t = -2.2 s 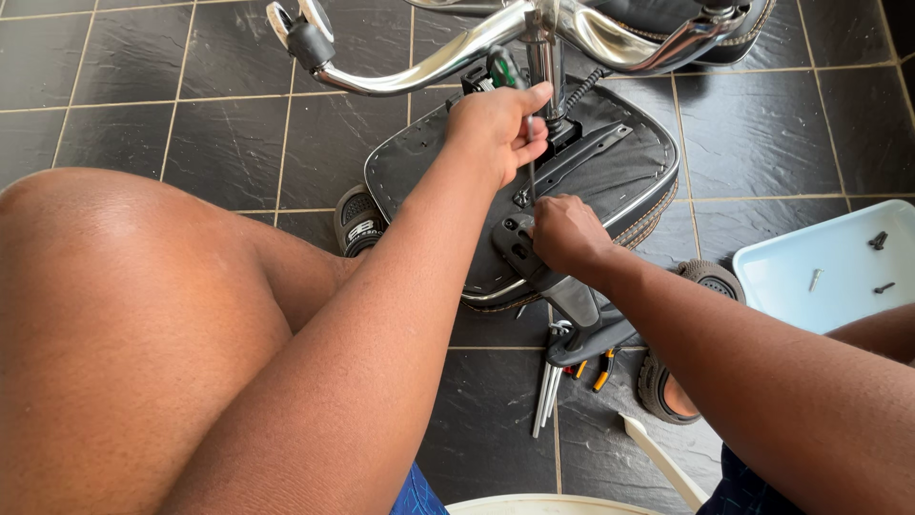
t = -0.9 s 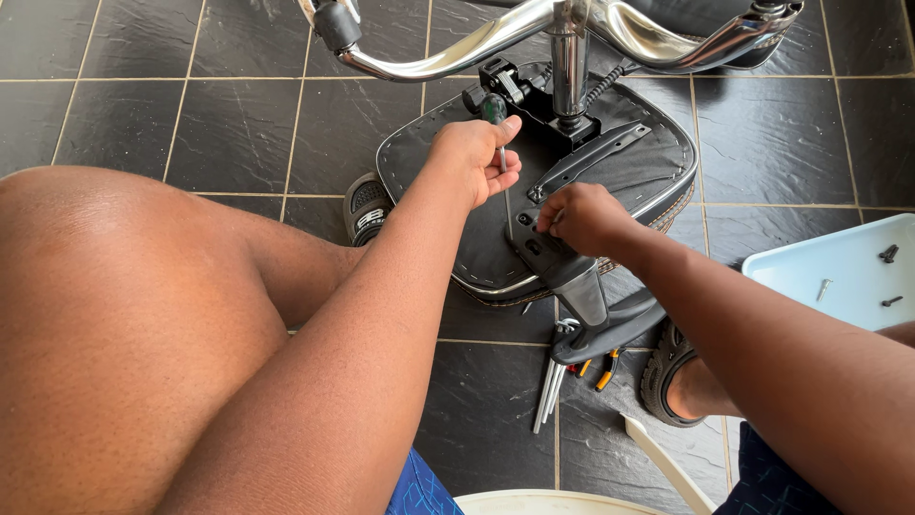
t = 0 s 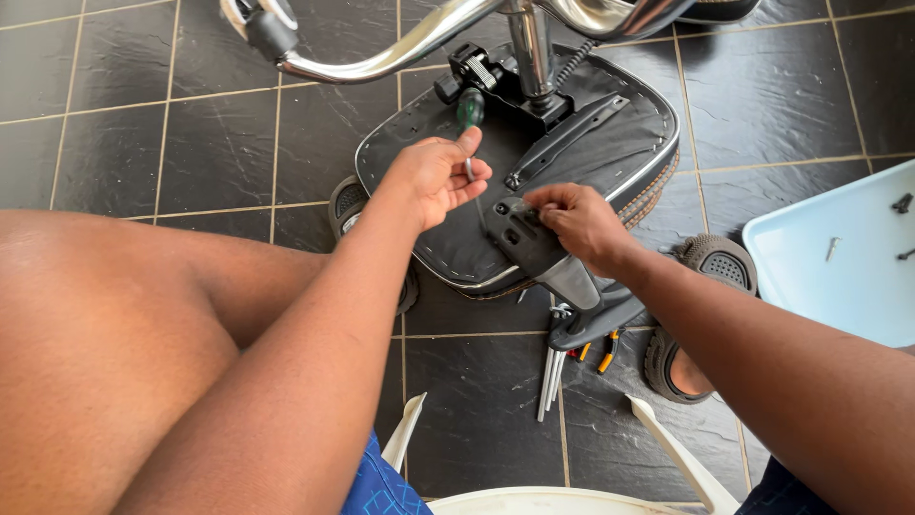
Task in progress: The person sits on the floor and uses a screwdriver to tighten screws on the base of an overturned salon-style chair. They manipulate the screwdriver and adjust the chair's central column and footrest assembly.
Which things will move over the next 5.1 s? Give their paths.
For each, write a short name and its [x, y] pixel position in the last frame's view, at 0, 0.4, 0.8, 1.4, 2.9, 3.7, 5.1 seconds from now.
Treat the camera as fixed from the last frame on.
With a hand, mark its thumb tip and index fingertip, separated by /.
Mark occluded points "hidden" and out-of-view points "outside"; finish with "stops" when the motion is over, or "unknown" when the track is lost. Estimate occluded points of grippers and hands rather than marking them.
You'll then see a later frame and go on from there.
green-handled screwdriver with hex key: [470, 114] [483, 107] [479, 102] [500, 106] [490, 107] stops
right hand: [535, 207]/[524, 202] [523, 205]/[524, 198] [523, 204]/[532, 204] [523, 201]/[516, 193] [518, 217]/[537, 208] [506, 222]/[530, 194] [519, 211]/[525, 199]

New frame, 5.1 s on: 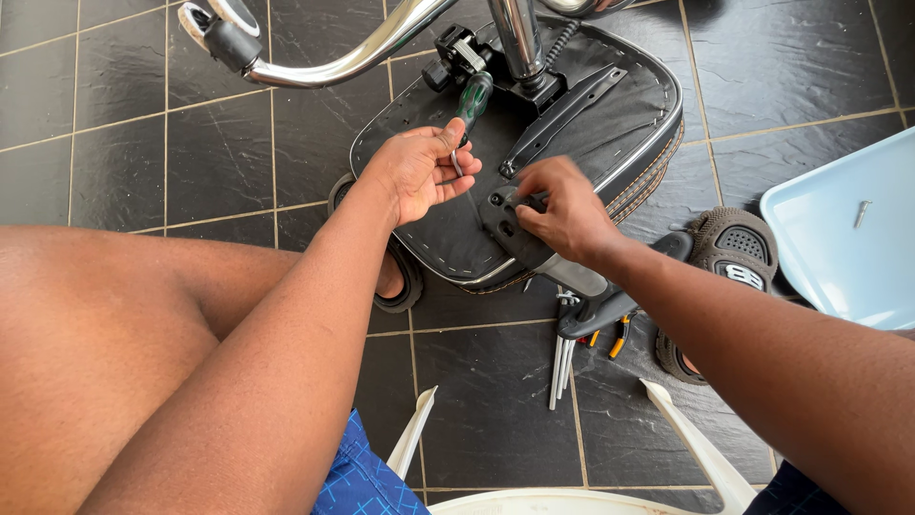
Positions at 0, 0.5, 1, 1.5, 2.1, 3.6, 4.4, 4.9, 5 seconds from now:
right hand: [516, 209]/[522, 195] [513, 214]/[535, 180] [525, 203]/[522, 190] [522, 197]/[517, 193] [524, 199]/[509, 195] [506, 208]/[545, 190] [516, 199]/[517, 191] [509, 214]/[534, 188] [513, 201]/[527, 175]

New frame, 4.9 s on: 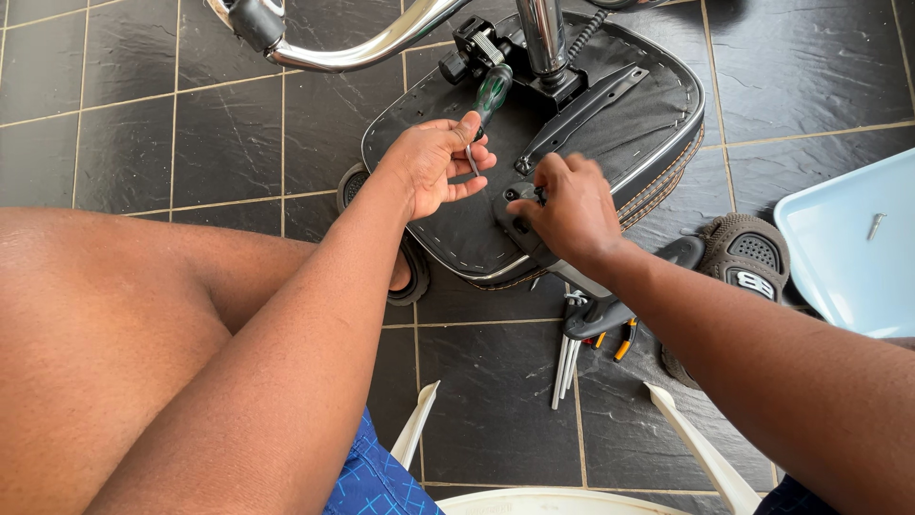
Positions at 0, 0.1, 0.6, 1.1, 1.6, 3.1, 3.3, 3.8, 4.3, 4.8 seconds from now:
green-handled screwdriver with hex key: [490, 94] [491, 94] [496, 94] [497, 96] [494, 96] [493, 93] [494, 100] [492, 99] [501, 104] [530, 108]
black bolt: [539, 195] [539, 194] [539, 193] [539, 195] hidden hidden hidden [539, 189] [449, 190] [274, 192]
left hand: [477, 113]/[481, 137] [477, 114]/[481, 137] [480, 114]/[482, 137] [482, 116]/[484, 139] [479, 116]/[483, 139] [479, 112]/[485, 137] [480, 118]/[483, 143] [478, 120]/[483, 142] [475, 127]/[486, 150] [493, 128]/[509, 138]
right hand: [518, 210]/[544, 185] [523, 198]/[537, 172] [519, 212]/[548, 177] [525, 195]/[540, 154] [535, 200]/[537, 132] [537, 195]/[524, 162] [539, 194]/[512, 163] [537, 186]/[539, 172] [550, 171]/[567, 137] [560, 81]/[570, 78]

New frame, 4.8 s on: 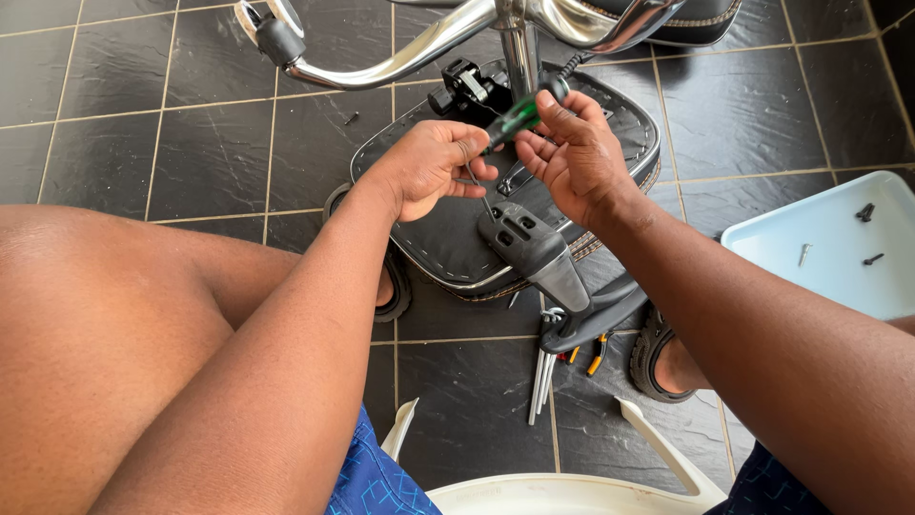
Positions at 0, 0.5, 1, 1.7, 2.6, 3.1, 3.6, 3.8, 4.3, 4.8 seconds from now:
green-handled screwdriver with hex key: [518, 119] [520, 122] [518, 122] [512, 122] [513, 119] [515, 115] [506, 102] [496, 98] [448, 106] [450, 147]
left hand: [485, 134]/[498, 146] [485, 130]/[494, 133] [481, 126]/[490, 127] [473, 121]/[489, 118] [479, 118]/[474, 131] [482, 116]/[467, 135] [485, 124]/[476, 144] [486, 138]/[487, 144] [454, 161]/[455, 158] [451, 164]/[428, 149]
right hand: [545, 95]/[552, 96] [547, 98]/[562, 102] [546, 101]/[563, 103] [537, 108]/[561, 103] [533, 110]/[552, 92] [533, 104]/[565, 116] [529, 84]/[548, 83] [506, 82]/[510, 93] [440, 125]/[451, 88] [461, 155]/[491, 127]

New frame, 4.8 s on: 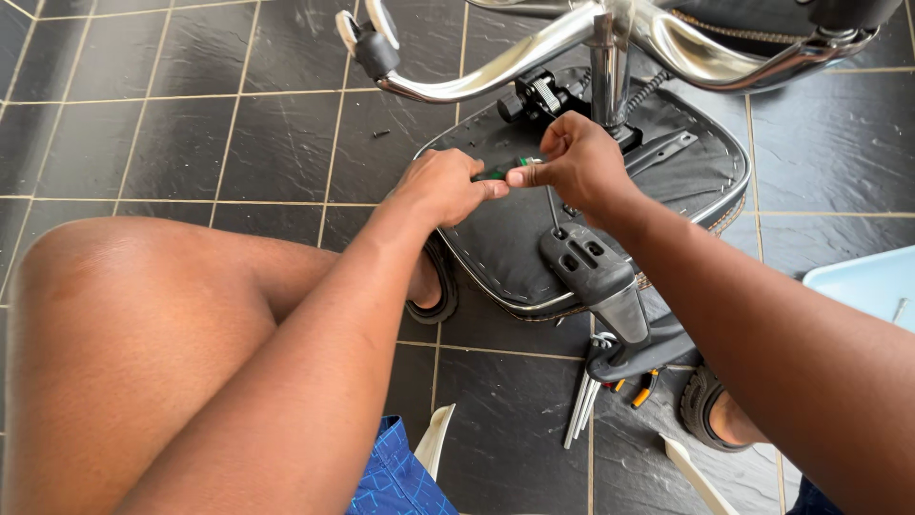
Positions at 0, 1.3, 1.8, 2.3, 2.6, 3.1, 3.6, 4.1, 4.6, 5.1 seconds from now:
green-handled screwdriver with hex key: [503, 172] [590, 145] [562, 121] [547, 125] [542, 129] [532, 139] [528, 148] [519, 155] [526, 175] [546, 198]
left hand: [503, 190]/[480, 171] [563, 159]/[529, 166] [533, 162]/[538, 166] [521, 175]/[509, 142] [518, 156]/[550, 110] [516, 156]/[548, 106] [504, 152]/[529, 106] [530, 179]/[497, 164] [536, 190]/[483, 176] [552, 143]/[542, 165]
right hand: [514, 181]/[547, 154] [637, 141]/[659, 127] [529, 141]/[600, 107] [529, 154]/[559, 156] [524, 162]/[541, 156] [525, 163]/[538, 138] [532, 166]/[524, 133] [526, 179]/[524, 153] [497, 224]/[545, 165] [529, 205]/[541, 164]

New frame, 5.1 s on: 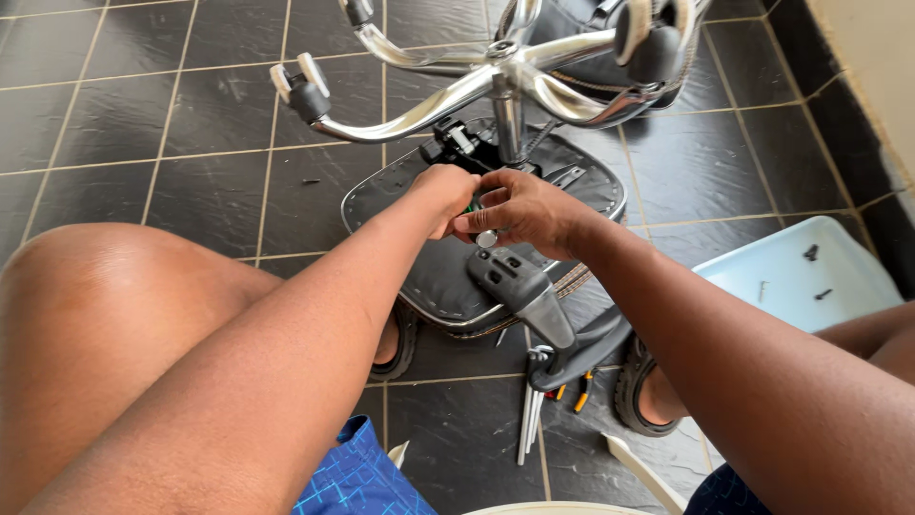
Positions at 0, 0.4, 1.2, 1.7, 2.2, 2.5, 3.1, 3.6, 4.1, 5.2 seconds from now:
green-handled screwdriver with hex key: [478, 219] [473, 207] [502, 177] [498, 155] [499, 176] [504, 170] [489, 164] [466, 152] [446, 165] [487, 228]
left hand: [479, 173]/[473, 192] [478, 171]/[465, 198] [493, 173]/[461, 208] [489, 164]/[466, 204] [489, 182]/[469, 193] [492, 181]/[462, 190] [475, 188]/[465, 200] [475, 192]/[474, 197] [449, 191]/[416, 148] [478, 187]/[484, 216]
right hand: [460, 222]/[470, 190] [479, 234]/[482, 202] [487, 201]/[520, 161] [460, 215]/[499, 172] [473, 222]/[509, 155] [513, 243]/[506, 177] [488, 204]/[496, 180] [466, 201]/[468, 161] [469, 198]/[441, 153] [481, 222]/[486, 216]

